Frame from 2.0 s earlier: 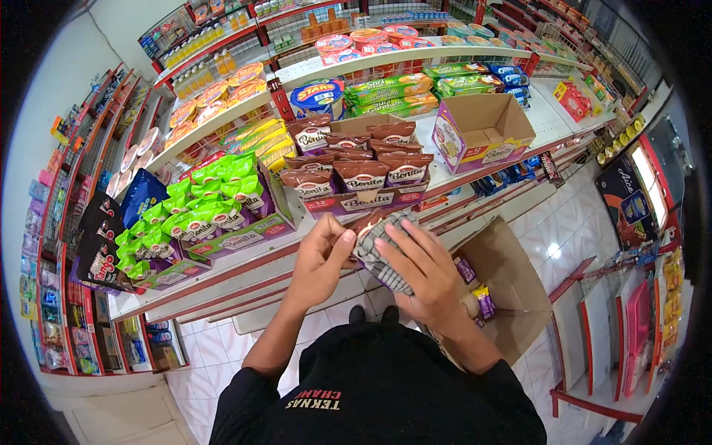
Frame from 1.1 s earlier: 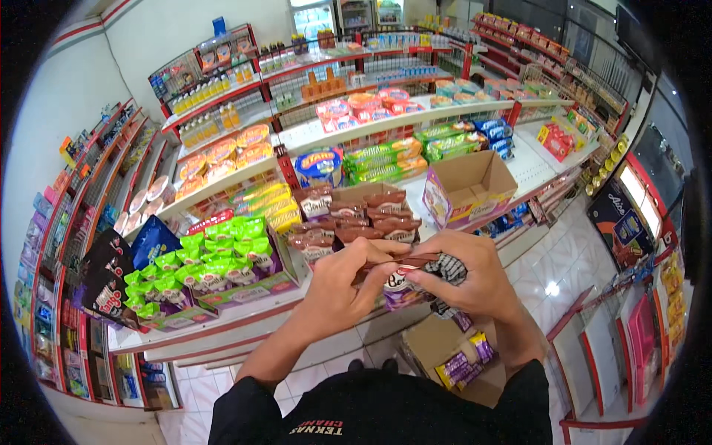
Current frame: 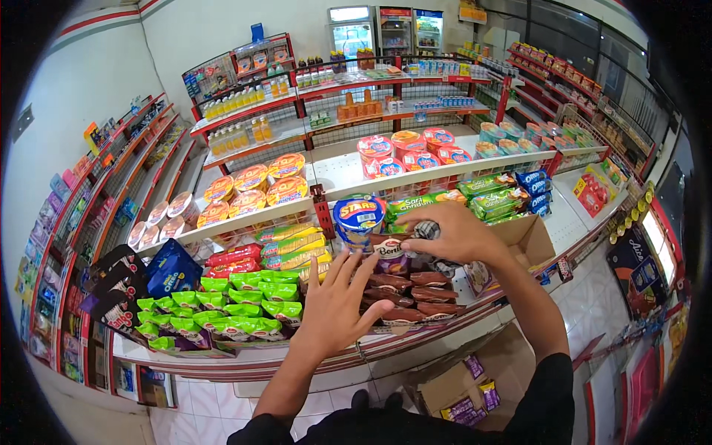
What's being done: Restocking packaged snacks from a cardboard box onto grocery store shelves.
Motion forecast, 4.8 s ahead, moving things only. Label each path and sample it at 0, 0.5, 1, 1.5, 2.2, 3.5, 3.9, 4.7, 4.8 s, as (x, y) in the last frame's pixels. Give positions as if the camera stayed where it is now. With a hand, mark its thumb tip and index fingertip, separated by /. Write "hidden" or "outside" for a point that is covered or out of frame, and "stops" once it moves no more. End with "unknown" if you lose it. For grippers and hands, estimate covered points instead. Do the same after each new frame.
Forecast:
gray checkered cloth: (431, 240) (409, 248) (384, 250) (372, 261) (504, 372) (445, 386) (451, 407) (414, 402) (406, 397)
brown and purple Bonita packet: (389, 254) (386, 265) (358, 265) (351, 265) hidden hidden hidden hidden hidden
brown and purple Bonita packet: (474, 366) (474, 366) (474, 366) (474, 366) (474, 366) (444, 369) (443, 380) (394, 372) (387, 385)
left hand: (385, 299)/(371, 257) (381, 312)/(370, 278) (383, 317)/(371, 289) (385, 315)/(373, 289) (418, 406)/(425, 401) (427, 422)/(432, 400) (447, 398)/(442, 380) (392, 383)/(403, 376) (387, 391)/(395, 381)
right hand: (408, 250)/(411, 232) (403, 260)/(402, 243) (377, 264)/(375, 248) (370, 272)/(368, 256) (535, 347)/(525, 349) (448, 371)/(454, 371) (452, 395)/(456, 384) (406, 417)/(410, 394) (401, 411)/(403, 389)

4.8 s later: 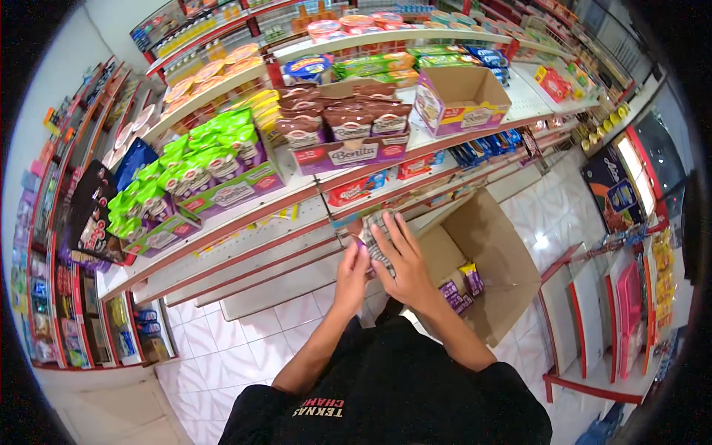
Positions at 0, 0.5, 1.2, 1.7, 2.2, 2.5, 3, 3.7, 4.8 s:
gray checkered cloth: (378, 241) (345, 264) (298, 295) (288, 279) (279, 288) (272, 288) (270, 293) (287, 304) (300, 288)
brown and purple Bonita packet: (362, 251) (341, 271) (298, 254) (303, 247) (298, 261) (287, 254) (274, 255) (279, 258) (303, 290)
left hand: (359, 244)/(366, 234) (310, 264)/(313, 248) (274, 276)/(270, 255) (268, 280)/(289, 256) (259, 288)/(273, 257) (248, 291)/(262, 256) (226, 295)/(237, 255) (250, 287)/(252, 259) (291, 302)/(291, 277)
right hand: (376, 263)/(372, 229) (341, 285)/(334, 254) (298, 300)/(285, 274) (290, 300)/(274, 277) (285, 296)/(266, 270) (278, 306)/(258, 280) (277, 313)/(256, 288) (305, 320)/(273, 303) (289, 281)/(295, 265)

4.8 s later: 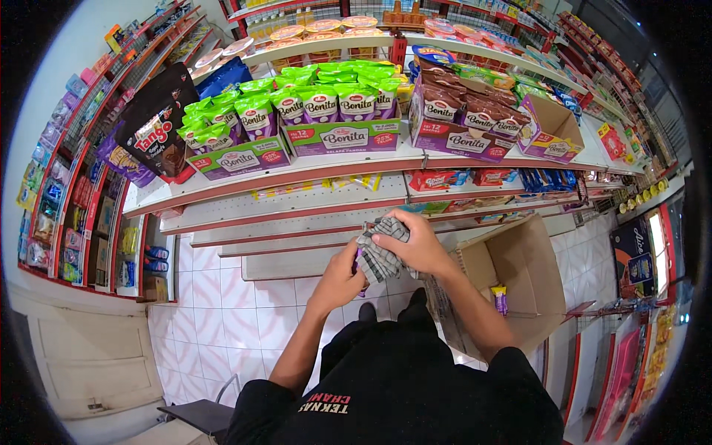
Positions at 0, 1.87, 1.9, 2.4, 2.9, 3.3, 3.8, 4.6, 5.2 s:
gray checkered cloth: (382, 251) (389, 257) (397, 256) (387, 270) (412, 257) (430, 267) (445, 232) (485, 232) (570, 162)
brown and purple Bonita packet: (360, 261) (362, 231) (365, 235) (378, 229) (393, 219) (407, 228) (422, 209) (449, 185) (519, 134)
left hand: (361, 266)/(369, 240) (357, 226)/(363, 219) (359, 228)/(366, 222) (365, 233)/(376, 236) (389, 222)/(387, 212) (409, 238)/(395, 221) (415, 223)/(432, 217) (465, 205)/(444, 176) (498, 172)/(495, 130)
right hand: (375, 241)/(381, 227) (395, 262)/(400, 235) (397, 260)/(402, 234) (388, 279)/(392, 247) (412, 255)/(426, 229) (426, 265)/(437, 242) (439, 250)/(451, 216) (488, 248)/(488, 229) (555, 136)/(557, 119)

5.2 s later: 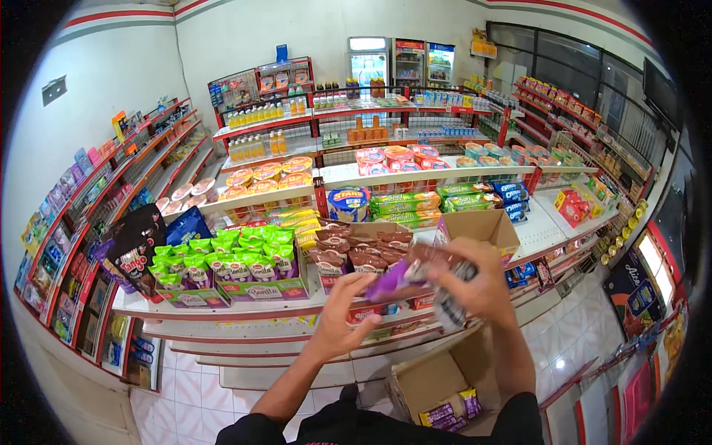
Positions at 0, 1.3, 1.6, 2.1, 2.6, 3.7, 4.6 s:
gray checkered cloth: (453, 295) (459, 232) (472, 389) (413, 434) (420, 434) (397, 378) (389, 374)
brown and purple Bonita packet: (403, 276) (367, 222) stops
yellow and purple Bonita packet: hidden hidden hidden (437, 421) (440, 419) (401, 348) (393, 346)
left hand: (381, 317)/(374, 279) (380, 347)/(386, 343) (399, 406)/(411, 398) (385, 412)/(397, 410) (403, 418)/(415, 410) (371, 354)/(396, 345) (380, 374)/(380, 347)
right hand: (430, 274)/(439, 252) (438, 222)/(442, 208) (484, 363)/(476, 367) (428, 416)/(432, 423) (434, 421)/(436, 428) (386, 389)/(401, 363) (390, 371)/(414, 344)

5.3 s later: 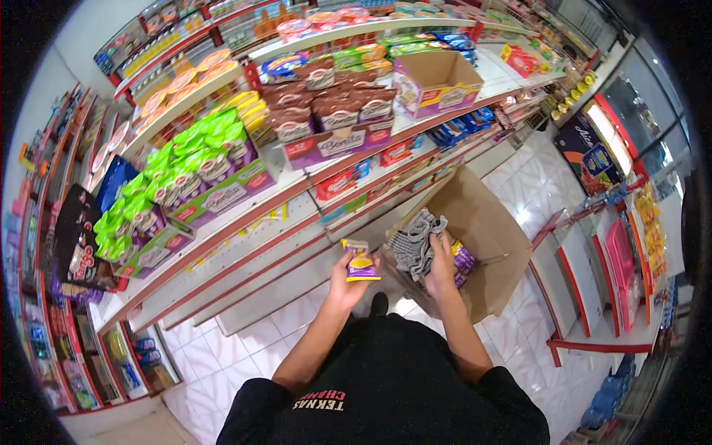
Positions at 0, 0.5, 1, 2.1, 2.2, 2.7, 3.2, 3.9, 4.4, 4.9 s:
gray checkered cloth: (416, 243) (341, 270) (340, 272) (386, 247) (391, 248) (401, 225) (378, 223) (356, 253) (339, 260) (323, 258)
yellow and purple Bonita packet: (360, 264) (332, 240) (324, 234) (365, 201) (359, 205) (369, 219) (371, 257) (341, 225) (321, 228) (310, 235)
left hand: (341, 250)/(358, 249) (317, 252)/(335, 238) (303, 255)/(319, 231) (346, 224)/(349, 197) (354, 224)/(345, 201) (366, 226)/(345, 204) (355, 241)/(360, 224) (316, 245)/(325, 212) (293, 252)/(300, 214) (282, 265)/(291, 222)
right hand: (430, 233)/(426, 225) (345, 283)/(343, 250) (335, 273)/(330, 242) (388, 256)/(387, 224) (394, 257)/(390, 228) (398, 222)/(394, 198) (376, 221)/(370, 195) (357, 255)/(347, 231) (344, 265)/(330, 238) (325, 267)/(307, 244)

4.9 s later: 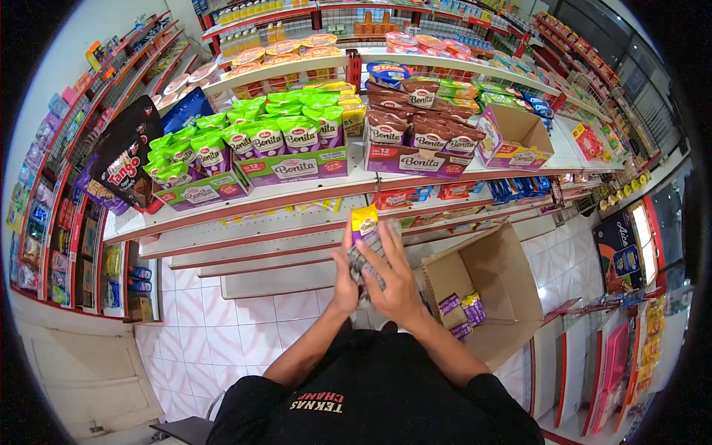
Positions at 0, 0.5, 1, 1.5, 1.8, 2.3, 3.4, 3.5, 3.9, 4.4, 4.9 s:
gray checkered cloth: (369, 258) (348, 269) (352, 254) (331, 264) (344, 255) (392, 220) (527, 163) (527, 162) (530, 198) (565, 149) (525, 152)
yellow and purple Bonita packet: (364, 234) (334, 232) (328, 246) (332, 237) (336, 236) (374, 211) (479, 156) (480, 157) (488, 191) (542, 129) (501, 139)
left hand: (331, 250)/(350, 216) (305, 241)/(320, 213) (323, 242)/(316, 224) (318, 252)/(334, 235) (315, 244)/(345, 234) (352, 226)/(375, 211) (429, 187)/(435, 161) (434, 192)/(438, 166) (445, 227)/(446, 222) (484, 204)/(490, 177) (483, 190)/(486, 158)
right hand: (367, 268)/(361, 241) (343, 276)/(339, 254) (352, 245)/(359, 223) (329, 271)/(331, 239) (341, 276)/(336, 243) (382, 239)/(380, 206) (517, 158)/(516, 143) (519, 156)/(520, 141) (524, 191)/(524, 178) (563, 141)/(565, 128) (517, 147)/(514, 132)

